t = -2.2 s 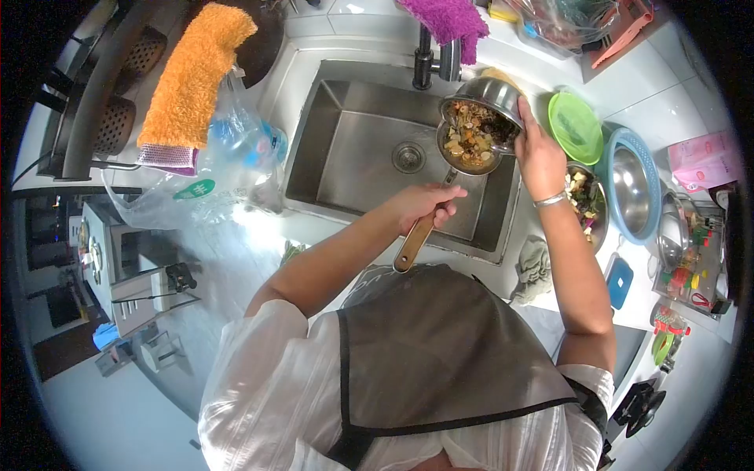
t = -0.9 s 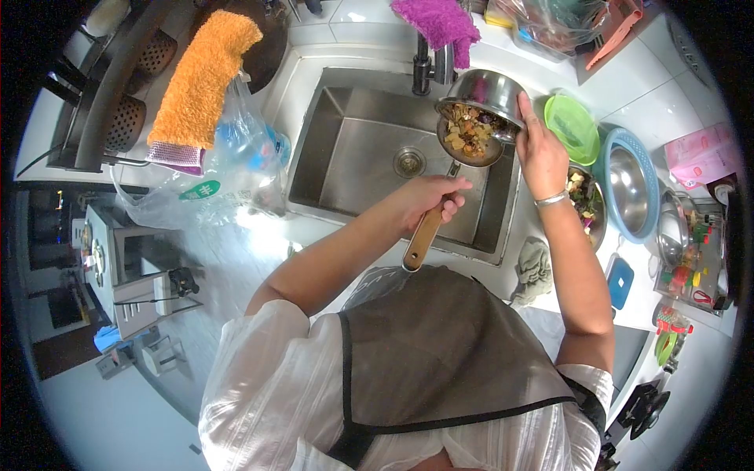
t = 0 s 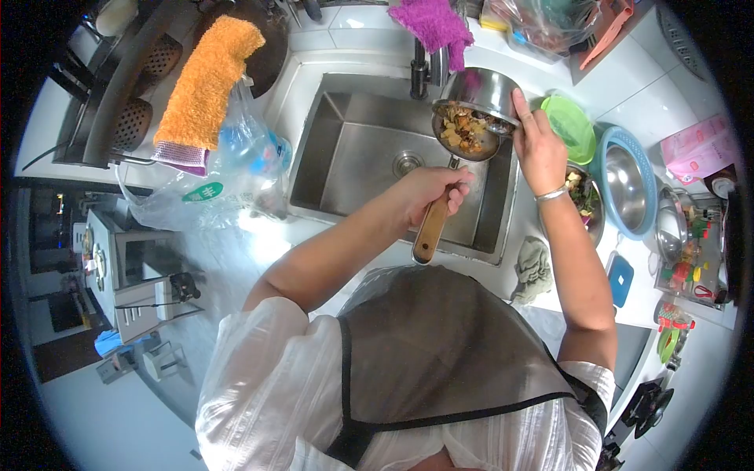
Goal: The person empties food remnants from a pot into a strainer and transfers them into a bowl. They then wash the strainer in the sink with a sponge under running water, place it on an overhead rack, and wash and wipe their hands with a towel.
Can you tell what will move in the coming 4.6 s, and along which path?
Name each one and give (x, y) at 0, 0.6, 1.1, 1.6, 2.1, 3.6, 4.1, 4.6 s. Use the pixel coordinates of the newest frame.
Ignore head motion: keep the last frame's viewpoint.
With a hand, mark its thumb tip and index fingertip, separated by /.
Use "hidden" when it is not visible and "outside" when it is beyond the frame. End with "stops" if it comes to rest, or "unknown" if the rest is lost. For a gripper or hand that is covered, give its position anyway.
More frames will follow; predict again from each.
small stainless steel pot: (481, 97) (479, 108) (470, 120) (476, 120) (482, 115) (470, 119) (473, 114) (484, 108)
mesh strainer with wooden handle: (458, 150) (455, 155) (450, 163) (451, 164) (455, 159) (451, 163) (451, 158) (456, 150)
left hand: (465, 169)/(474, 178) (461, 170)/(466, 183) (458, 183)/(455, 192) (455, 179)/(460, 189) (457, 172)/(465, 184) (458, 176)/(463, 187) (460, 169)/(460, 182) (466, 164)/(471, 177)
right hand: (522, 129)/(515, 91) (512, 143)/(496, 105) (502, 159)/(486, 123) (505, 157)/(489, 122) (508, 155)/(488, 119) (500, 153)/(504, 106) (507, 148)/(514, 100) (517, 143)/(529, 99)

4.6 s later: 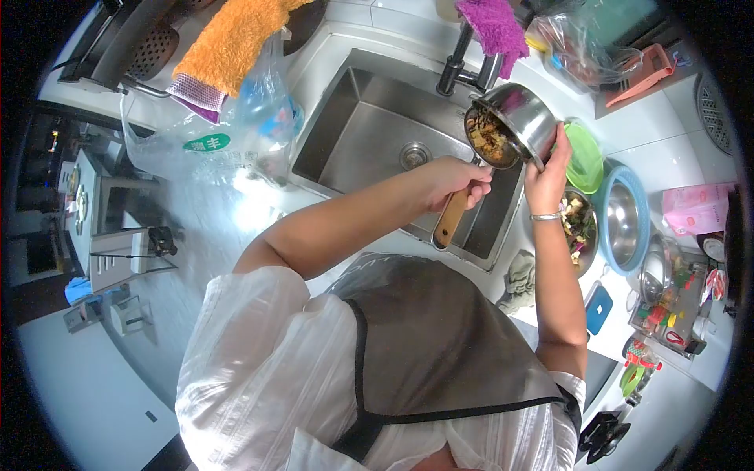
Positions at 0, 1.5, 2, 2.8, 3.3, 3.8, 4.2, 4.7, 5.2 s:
small stainless steel pot: (517, 120) (508, 120) (512, 120) (517, 125) (522, 127) (516, 132) (510, 133) (506, 120) (496, 121)
mesh strainer with wooden handle: (483, 153) (466, 158) (468, 158) (462, 162) (455, 160) (442, 163) (441, 165) (457, 161) (468, 152)
left hand: (490, 169)/(491, 183) (469, 179)/(471, 189) (470, 178)/(472, 188) (458, 183)/(460, 192) (446, 181)/(451, 192) (431, 187)/(435, 197) (430, 190)/(436, 198) (450, 183)/(455, 193) (470, 170)/(474, 182)
right hand: (540, 161)/(563, 124) (525, 161)/(549, 122) (533, 158)/(554, 124) (538, 148)/(555, 132) (545, 149)/(558, 136) (536, 155)/(543, 146) (535, 156)/(551, 138) (528, 156)/(551, 118) (524, 158)/(544, 117)

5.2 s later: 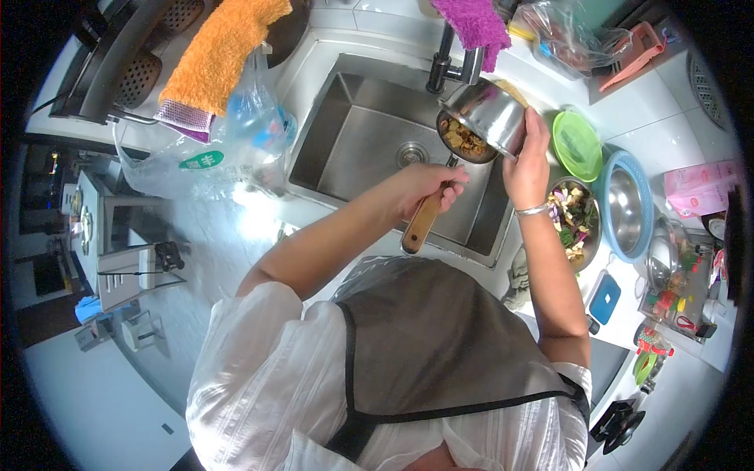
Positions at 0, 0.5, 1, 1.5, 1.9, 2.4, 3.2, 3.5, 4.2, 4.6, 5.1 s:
small stainless steel pot: (484, 115) (478, 122) (464, 145) (478, 117) (467, 142) (465, 124) (459, 135) (458, 139) (482, 125) (495, 118) (505, 118)
mesh strainer with wooden handle: (458, 150) (456, 152) (442, 175) (457, 148) (445, 171) (442, 162) (435, 171) (429, 180) (438, 172) (443, 170) (445, 170)
left hand: (462, 168)/(467, 180) (462, 168)/(468, 180) (445, 189)/(450, 200) (459, 173)/(454, 179) (445, 191)/(446, 197) (444, 180)/(449, 187) (432, 187)/(440, 196) (424, 197)/(429, 208) (425, 197)/(432, 206) stops
right hand: (517, 151)/(532, 107) (506, 157)/(523, 115) (496, 180)/(504, 136) (512, 149)/(525, 105) (501, 173)/(506, 131) (503, 154)/(507, 111) (489, 167)/(497, 121) (487, 170)/(496, 128) (509, 154)/(528, 125) (518, 149)/(539, 127) (519, 152)/(535, 136)

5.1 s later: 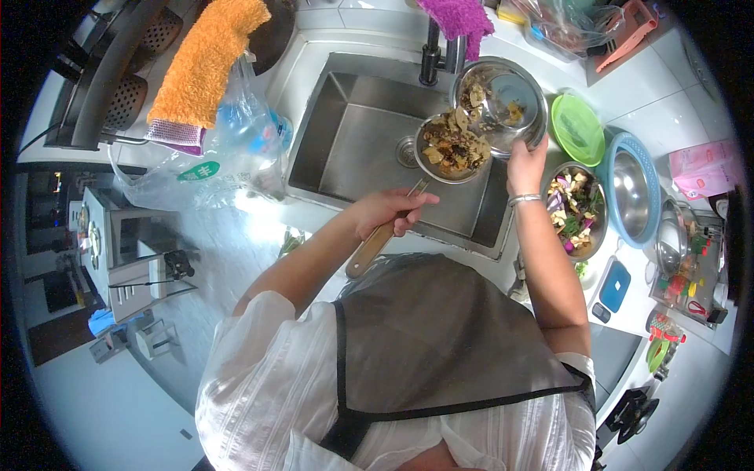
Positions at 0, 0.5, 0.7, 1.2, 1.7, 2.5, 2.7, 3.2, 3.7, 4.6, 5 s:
small stainless steel pot: (500, 106) (503, 105) (505, 104) (509, 106) (514, 125) (473, 156) (472, 158) (465, 161) (466, 165) (457, 178) (435, 173)
mesh strainer with wooden handle: (439, 164) (439, 162) (440, 159) (437, 159) (422, 160) (444, 146) (444, 151) (443, 149) (422, 138) (433, 144) (416, 174)
left hand: (424, 195)/(435, 200) (426, 197)/(435, 200) (426, 197)/(434, 199) (423, 196)/(433, 197) (411, 198)/(420, 201) (423, 180)/(418, 163) (421, 185)/(418, 162) (416, 186)/(417, 166) (414, 184)/(419, 182) (406, 190)/(409, 174) (382, 203)/(382, 185)
right hand: (517, 140)/(532, 123) (519, 139)/(532, 125) (522, 137)/(537, 122) (529, 139)/(545, 120) (524, 155)/(529, 144) (481, 179)/(475, 174) (481, 181)/(475, 176) (478, 183)/(473, 178) (477, 190)/(471, 184) (475, 202)/(471, 197) (457, 192)/(455, 187)

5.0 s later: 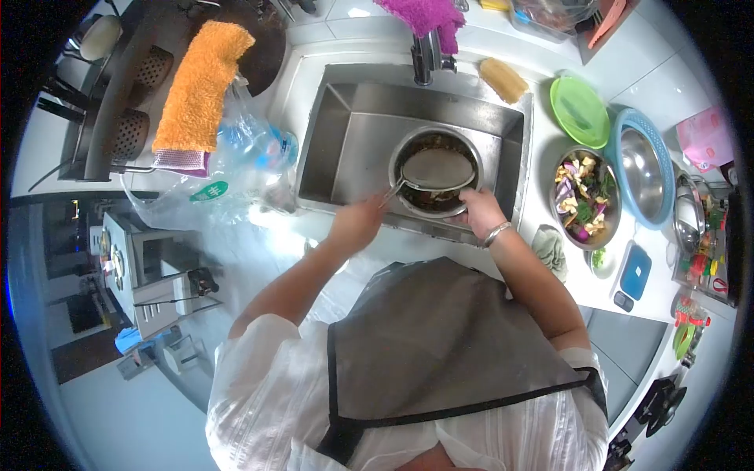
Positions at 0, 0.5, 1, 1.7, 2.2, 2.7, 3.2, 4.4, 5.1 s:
small stainless steel pot: (436, 172) (463, 178) (520, 234) (523, 238) (521, 245) (520, 246) (518, 244) (519, 236) (512, 225)
mesh strainer with wooden handle: (423, 175) (398, 147) (407, 156) (404, 141) stops
left hand: (385, 207)/(384, 190) (376, 188)/(395, 193) (392, 179)/(402, 191) (420, 161)/(418, 154) (438, 163)/(436, 161) (452, 176)/(451, 172) (528, 172)/(529, 166) (501, 241)/(513, 185) (486, 234)/(487, 239)
right hand: (460, 189)/(459, 185) (484, 202)/(477, 196) (534, 256)/(529, 252) (539, 251)/(534, 250) (538, 258)/(534, 259) (538, 259)/(535, 258) (536, 259)/(534, 259) (535, 255)/(534, 251) (527, 251)/(523, 250)

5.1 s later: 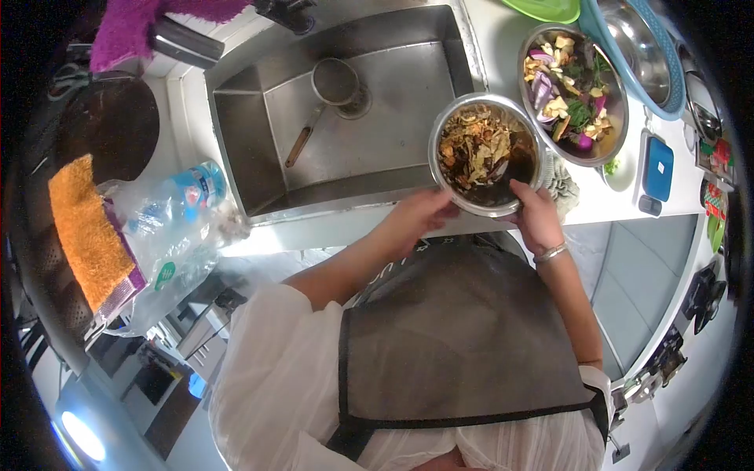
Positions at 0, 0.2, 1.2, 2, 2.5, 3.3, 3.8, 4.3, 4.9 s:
small stainless steel pot: (487, 154) (468, 150) (466, 158) (466, 154) (471, 158) (472, 131) (472, 133) (463, 153) (496, 170)
left hand: (447, 196)/(456, 193) (445, 225)/(469, 213) (438, 181)/(442, 165) (429, 184)/(380, 82) (436, 131)/(431, 114) (419, 214)/(435, 204) (424, 221)/(435, 214) (441, 190)/(443, 197) (496, 192)/(511, 176)
right hand: (515, 186)/(511, 181) (502, 175)/(500, 164) (505, 187)/(503, 173) (503, 187)/(497, 180) (508, 185)/(498, 181) (508, 162)/(500, 159) (509, 166)/(504, 158) (499, 181)/(497, 162) (520, 195)/(517, 180)

